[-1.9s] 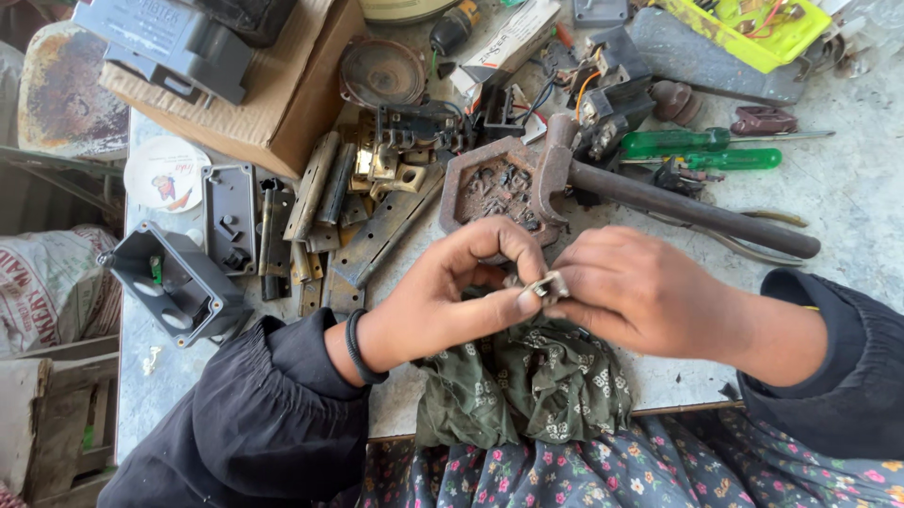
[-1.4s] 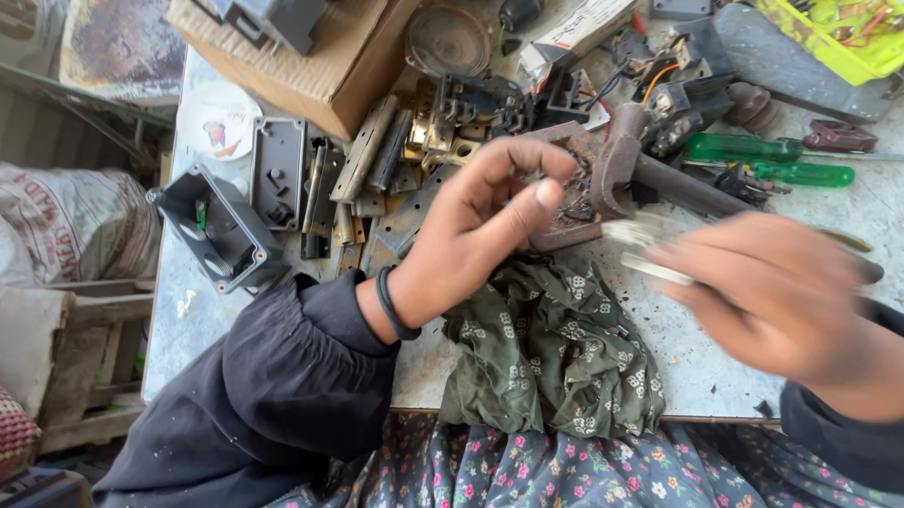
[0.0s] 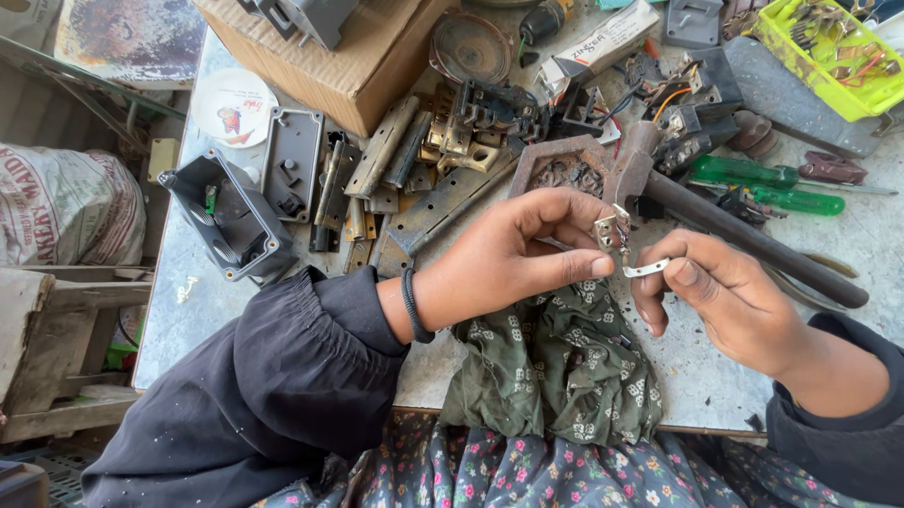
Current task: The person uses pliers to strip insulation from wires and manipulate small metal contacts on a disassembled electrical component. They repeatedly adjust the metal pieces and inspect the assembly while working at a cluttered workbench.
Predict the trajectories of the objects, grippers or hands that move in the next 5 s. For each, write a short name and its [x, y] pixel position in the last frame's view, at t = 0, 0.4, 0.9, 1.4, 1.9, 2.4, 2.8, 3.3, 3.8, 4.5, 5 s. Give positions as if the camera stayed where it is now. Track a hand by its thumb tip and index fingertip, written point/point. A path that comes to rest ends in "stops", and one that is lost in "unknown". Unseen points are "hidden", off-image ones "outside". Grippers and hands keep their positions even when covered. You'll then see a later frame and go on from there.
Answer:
small metal contact assembly with braided wire: [623, 248] [622, 247] [614, 260] [619, 255] [631, 253] [625, 266] [632, 261] [646, 272] [641, 280] stops
left hand: [601, 270]/[616, 228] [602, 264]/[618, 221] [604, 265]/[602, 244] [605, 262]/[606, 232] [600, 277]/[620, 253] [614, 289]/[617, 258] [603, 269]/[613, 247] [613, 289]/[611, 258] [618, 298]/[608, 268] [612, 309]/[607, 273] [623, 292]/[611, 269]
right hand: [684, 270]/[648, 285] [685, 264]/[650, 272] [648, 291]/[642, 265] [622, 310]/[635, 257] [656, 271]/[649, 230] [622, 291]/[632, 243] [626, 290]/[638, 245] [630, 285]/[643, 256] [627, 288]/[645, 263] [638, 301]/[640, 273] [641, 289]/[656, 271]

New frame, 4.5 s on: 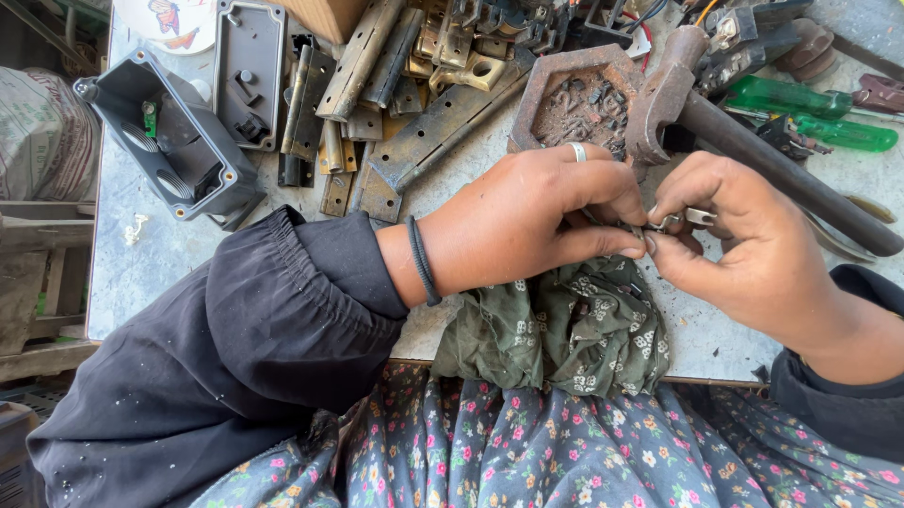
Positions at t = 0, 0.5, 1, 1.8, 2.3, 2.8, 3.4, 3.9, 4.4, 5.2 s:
small metal contact assembly with braided wire: [667, 223] [663, 219] [667, 228] [671, 200] [657, 199] [643, 211] [645, 204] [654, 195] [647, 204] [649, 200]
left hand: [635, 258]/[632, 215] [654, 238]/[639, 210] [647, 213]/[636, 211] [642, 239]/[646, 201] [634, 232]/[631, 188] [611, 213]/[636, 175] [644, 240]/[655, 172] [636, 225]/[654, 182] [646, 232]/[653, 200] [634, 227]/[652, 179]
right hand: [653, 246]/[662, 214] [660, 233]/[684, 212] [661, 230]/[689, 204] [697, 212]/[725, 181] [679, 219]/[709, 176] [654, 248]/[675, 192] [665, 222]/[687, 198] [666, 222]/[703, 191] [664, 222]/[687, 196] [669, 228]/[691, 196]

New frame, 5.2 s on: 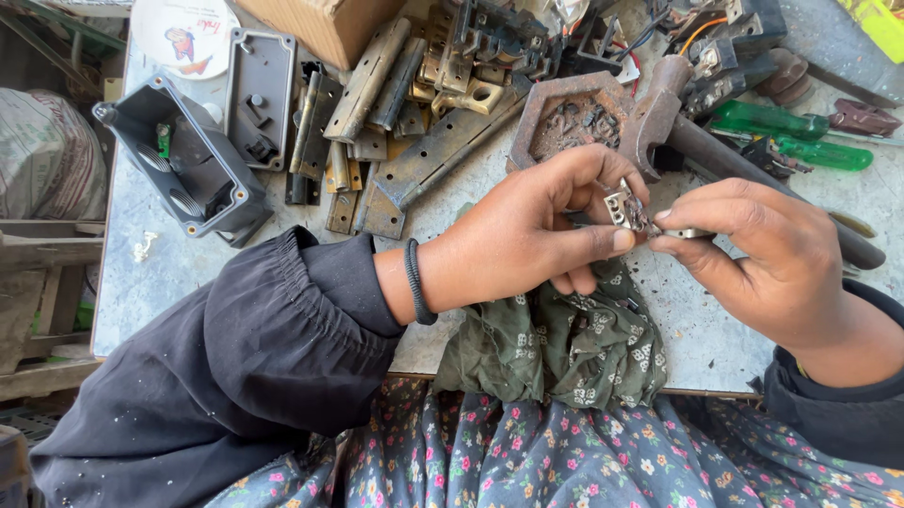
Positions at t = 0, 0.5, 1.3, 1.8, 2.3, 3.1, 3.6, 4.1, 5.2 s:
small metal contact assembly with braided wire: [638, 217] [641, 221] [628, 225] [635, 227] [632, 228] [638, 219] [631, 294] [637, 281] [639, 235]
left hand: [624, 242]/[640, 197] [631, 254]/[640, 183] [614, 253]/[592, 230] [622, 261]/[601, 248] [624, 265]/[603, 248] [636, 262]/[585, 244] [616, 328]/[577, 294] [613, 308]/[571, 273] [627, 221]/[616, 202]
right hand: [659, 243]/[679, 213] [655, 248]/[674, 221] [653, 248]/[665, 217] [669, 236]/[675, 219] [661, 247]/[676, 222] [637, 267]/[661, 239] [659, 340]/[676, 318] [673, 325]/[683, 298] [654, 261]/[680, 244]

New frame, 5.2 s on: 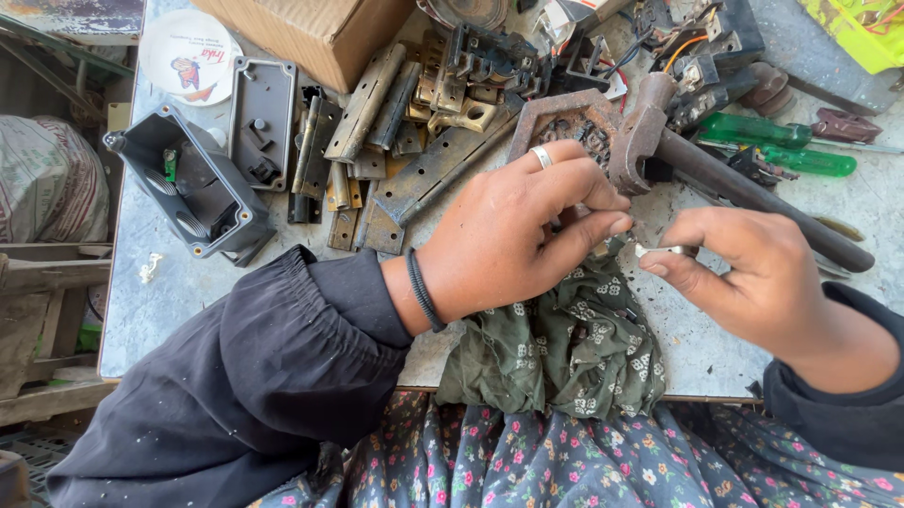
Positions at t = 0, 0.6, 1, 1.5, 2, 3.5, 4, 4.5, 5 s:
small metal contact assembly with braided wire: [631, 240] [652, 212] [622, 259] hidden hidden [646, 255] [633, 268] [634, 298] [614, 311]
left hand: [618, 227]/[606, 209] [626, 217]/[612, 195] [617, 268]/[626, 230] [597, 286]/[624, 262] [613, 294]/[599, 275] [614, 227]/[622, 219] [609, 275]/[635, 249] [620, 334]/[649, 272] [624, 351]/[613, 311]
right hand: [649, 265]/[673, 248] [647, 231]/[670, 222] [606, 286]/[637, 263] [612, 301]/[650, 282] [610, 308]/[650, 292] [658, 270]/[660, 229] [642, 310]/[652, 260] [648, 344]/[654, 298] [636, 342]/[639, 306]

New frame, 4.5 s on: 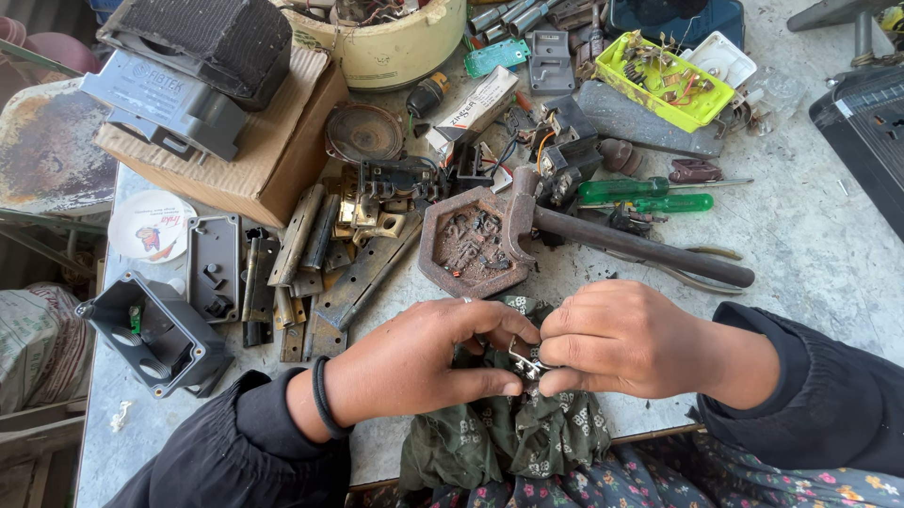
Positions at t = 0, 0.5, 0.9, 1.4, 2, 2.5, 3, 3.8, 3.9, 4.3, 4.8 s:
small metal contact assembly with braided wire: [527, 363] [517, 378] [520, 370] [516, 327] [514, 300] [516, 303] [518, 320] [509, 329] [508, 335] [521, 306] [529, 294]
left hand: [518, 399]/[532, 338] [525, 414]/[515, 378] [518, 401]/[509, 365] [496, 329]/[462, 332] [491, 309]/[470, 291] [495, 324]/[481, 293] [498, 339]/[489, 310] [469, 317]/[460, 299] [478, 331]/[471, 310] [502, 340]/[492, 322] [509, 330]/[501, 310]
right hand: [552, 402]/[545, 359] [545, 402]/[540, 368] [544, 405]/[546, 362] [543, 369]/[561, 333] [541, 319]/[552, 298] [544, 300]/[545, 279] [540, 317]/[542, 295] [542, 353]/[511, 345] [539, 364]/[512, 361] [540, 296]/[525, 282] [560, 261]/[546, 237]

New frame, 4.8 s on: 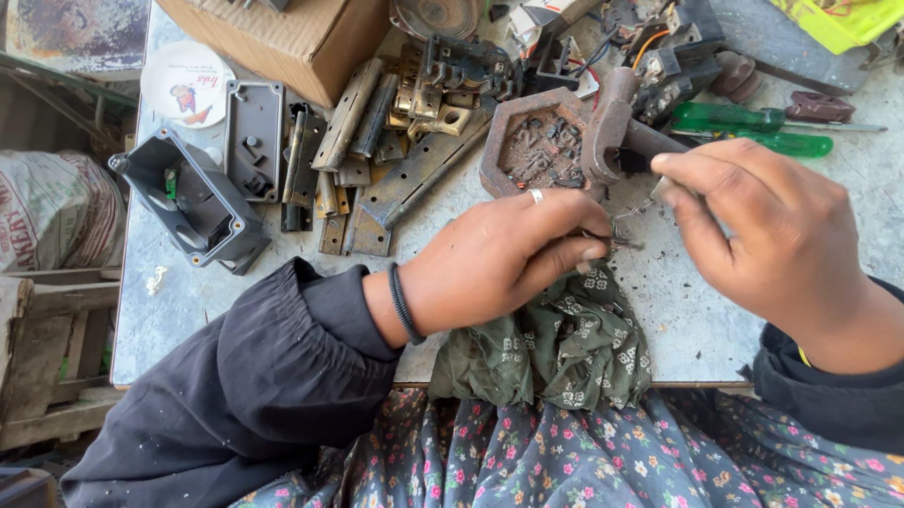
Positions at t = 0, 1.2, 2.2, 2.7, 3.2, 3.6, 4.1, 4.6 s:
small metal contact assembly with braided wire: [629, 222] [622, 251] [609, 247] [605, 213] [599, 204] [601, 197] [597, 182] [601, 197]
left hand: [601, 258]/[593, 235] [561, 265]/[557, 234] [560, 256]/[556, 238] [550, 216]/[589, 209] [547, 204]/[561, 196] [555, 216]/[573, 198] [550, 206]/[580, 197] [544, 225]/[557, 189]
right hand: [669, 190]/[666, 157] [669, 285]/[683, 264] [643, 268]/[664, 252] [682, 219]/[679, 226] [691, 204]/[675, 218] [686, 204]/[679, 214] [675, 204]/[679, 207] [689, 214]/[684, 220]

